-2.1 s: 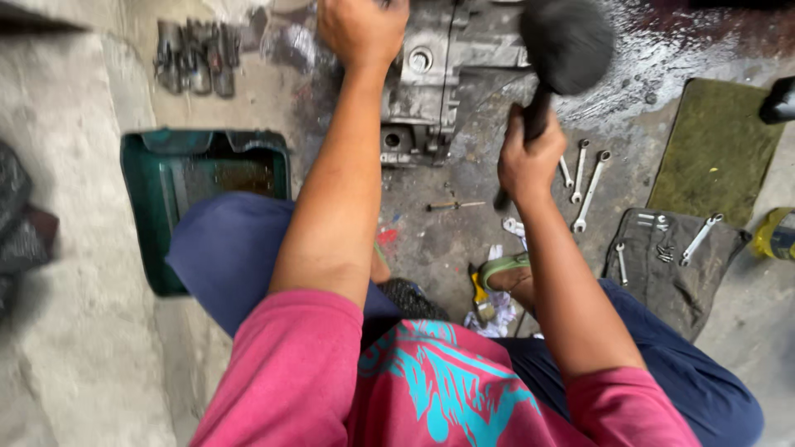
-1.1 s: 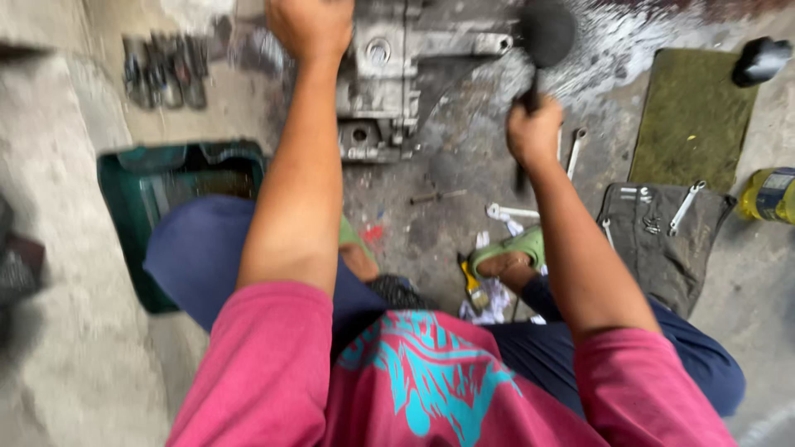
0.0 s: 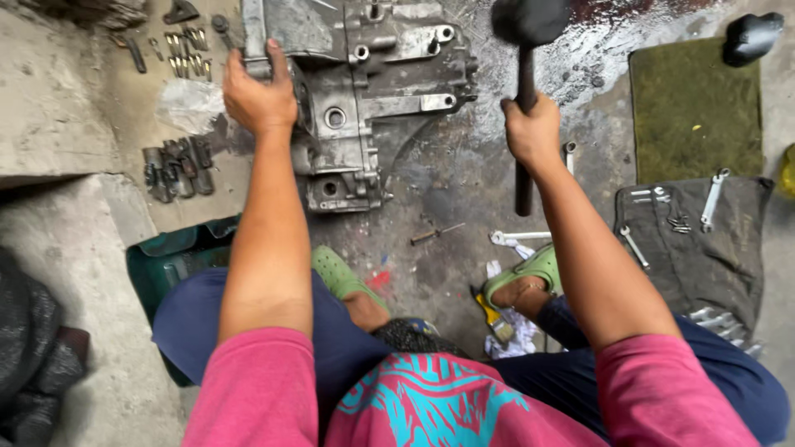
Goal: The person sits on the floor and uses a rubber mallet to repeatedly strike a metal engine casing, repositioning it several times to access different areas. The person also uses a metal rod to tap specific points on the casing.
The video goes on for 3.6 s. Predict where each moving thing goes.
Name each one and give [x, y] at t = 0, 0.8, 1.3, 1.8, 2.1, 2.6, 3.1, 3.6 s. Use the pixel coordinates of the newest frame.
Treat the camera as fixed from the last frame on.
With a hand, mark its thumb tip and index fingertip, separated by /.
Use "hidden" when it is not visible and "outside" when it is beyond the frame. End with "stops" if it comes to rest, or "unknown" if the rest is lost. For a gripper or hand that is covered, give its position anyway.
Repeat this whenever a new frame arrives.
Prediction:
black rubber mallet: [528, 62] [479, 97] [472, 94] [466, 125] [434, 131] [432, 175] [451, 132] [464, 137]
gray metal engine casing: [358, 97] [373, 93] [383, 90] [377, 86] [373, 83] [375, 88] [367, 80] [363, 83]
right hand: [501, 110]/[507, 123] [485, 124]/[495, 133] [470, 145]/[482, 148] [476, 150]/[486, 153] [461, 145]/[474, 141] [468, 157]/[464, 155] [474, 162]/[485, 156] [485, 142]/[488, 137]

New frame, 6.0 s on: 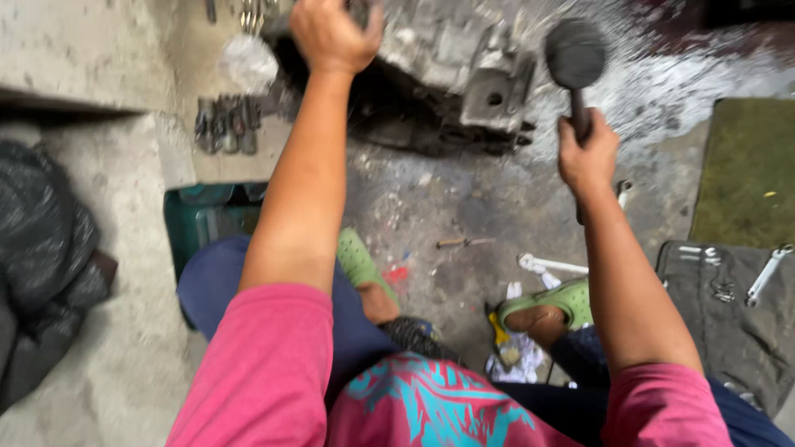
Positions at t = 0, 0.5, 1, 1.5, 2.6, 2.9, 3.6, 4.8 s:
black rubber mallet: [576, 81] [589, 144] [562, 141] [569, 131] [646, 118] outside outside outside
gray metal engine casing: [429, 62] [428, 64] [427, 65] [426, 81] stops
right hand: [561, 120]/[578, 129] [580, 176]/[597, 187] [554, 175]/[571, 180] [564, 166]/[582, 175] [568, 100]/[577, 96] [586, 49]/[595, 47] [622, 40]/[627, 44] [645, 44]/[650, 42]

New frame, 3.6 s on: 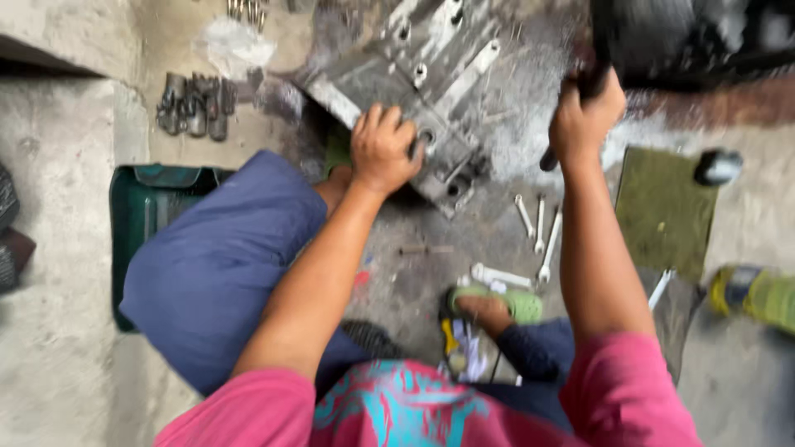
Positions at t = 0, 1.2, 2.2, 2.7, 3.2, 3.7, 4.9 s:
black rubber mallet: [611, 50] [659, 35] [651, 71] [509, 165] [516, 224] [476, 213] [506, 238]
gray metal engine casing: [416, 97] [414, 94] [413, 89] [405, 83] [394, 75] [374, 81] [340, 74]
left hand: [425, 144]/[411, 137] [426, 144]/[413, 136] [410, 134]/[395, 120] [362, 100]/[348, 80] [317, 74]/[305, 53] [285, 81]/[275, 67] [223, 70]/[202, 29]
right hand: [574, 85]/[577, 89] [590, 91]/[594, 90] [617, 89]/[622, 98] [501, 206]/[505, 202] [499, 209]/[491, 216] [458, 208]/[445, 210] [480, 221]/[474, 224]

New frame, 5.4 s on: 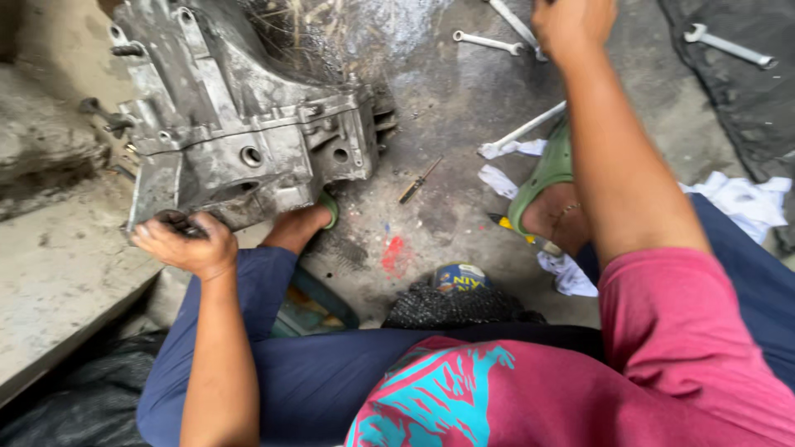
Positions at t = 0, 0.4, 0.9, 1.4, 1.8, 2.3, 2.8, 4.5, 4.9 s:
gray metal engine casing: [246, 118] [240, 106] [245, 107] [232, 134] [234, 134] [237, 132] [242, 135] [244, 117] [245, 104]
thin metal rod: hidden hidden hidden [388, 97] [388, 97] [349, 88] hidden hidden hidden
left hand: [194, 216]/[149, 220] [196, 200]/[146, 199] [181, 187]/[140, 182] [165, 214]/[131, 207] [166, 218]/[134, 209] [175, 216]/[141, 209] [180, 212]/[138, 204] [189, 192]/[133, 188] [192, 184]/[132, 179]

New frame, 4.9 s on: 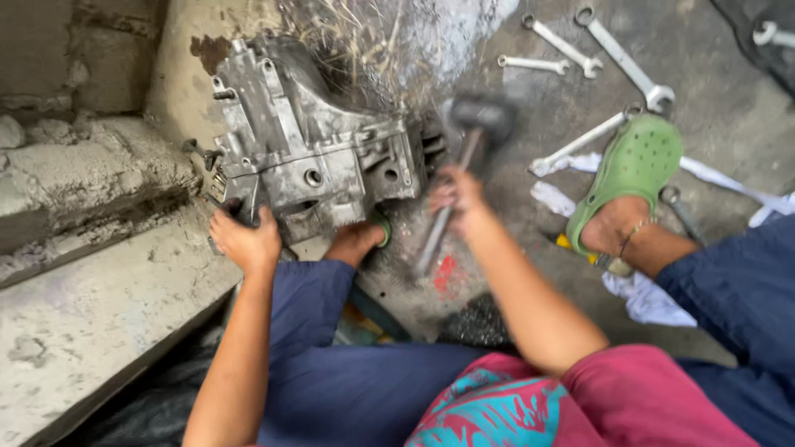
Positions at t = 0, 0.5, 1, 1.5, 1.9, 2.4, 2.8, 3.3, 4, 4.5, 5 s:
black rubber mallet: [472, 147] [513, 107] [557, 91] [502, 97] [448, 145] [424, 165] [439, 122] [432, 134] [552, 98] [495, 144] [451, 173]
gray metal engine casing: [313, 139] [306, 148] [308, 154] [309, 156] [308, 155] [308, 157] [312, 156] stops
left hand: [267, 209]/[222, 206] [263, 226]/[223, 218] [257, 224]/[210, 219] [261, 230]/[225, 221] [270, 230]/[229, 223] [270, 225]/[223, 219] [274, 224]/[227, 217] [274, 220]/[225, 215] [271, 218]/[230, 213] [268, 220]/[218, 215] [272, 218]/[220, 213]
right hand: [445, 159]/[452, 177] [476, 141]/[477, 154] [501, 127]/[506, 143] [472, 146]/[479, 155] [472, 164]/[482, 150] [462, 171]/[466, 161] [462, 160]/[473, 152] [458, 163]/[465, 154] [482, 142]/[485, 150] [463, 173]/[466, 184] [438, 205]/[448, 211]

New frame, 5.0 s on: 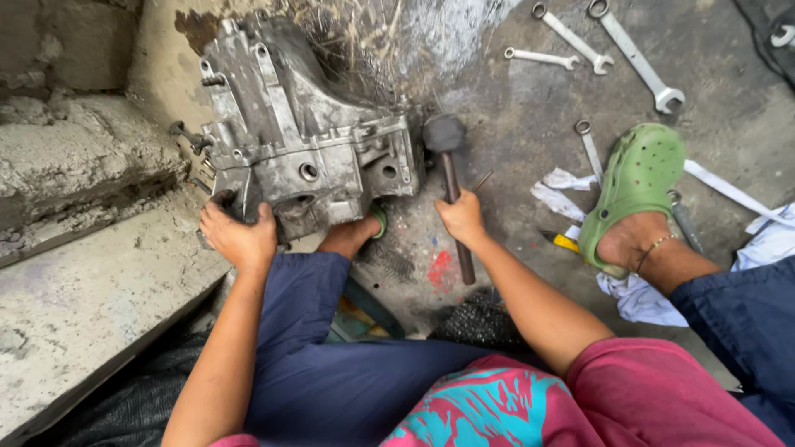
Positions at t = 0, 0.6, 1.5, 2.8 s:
black rubber mallet: [448, 164] [447, 104] [373, 96] outside
left hand: [263, 206]/[208, 200] [281, 209]/[237, 203] [313, 198]/[260, 193] [315, 186]/[260, 177]
right hand: [435, 196]/[445, 202] [460, 156]/[477, 152] [399, 86]/[395, 69] outside

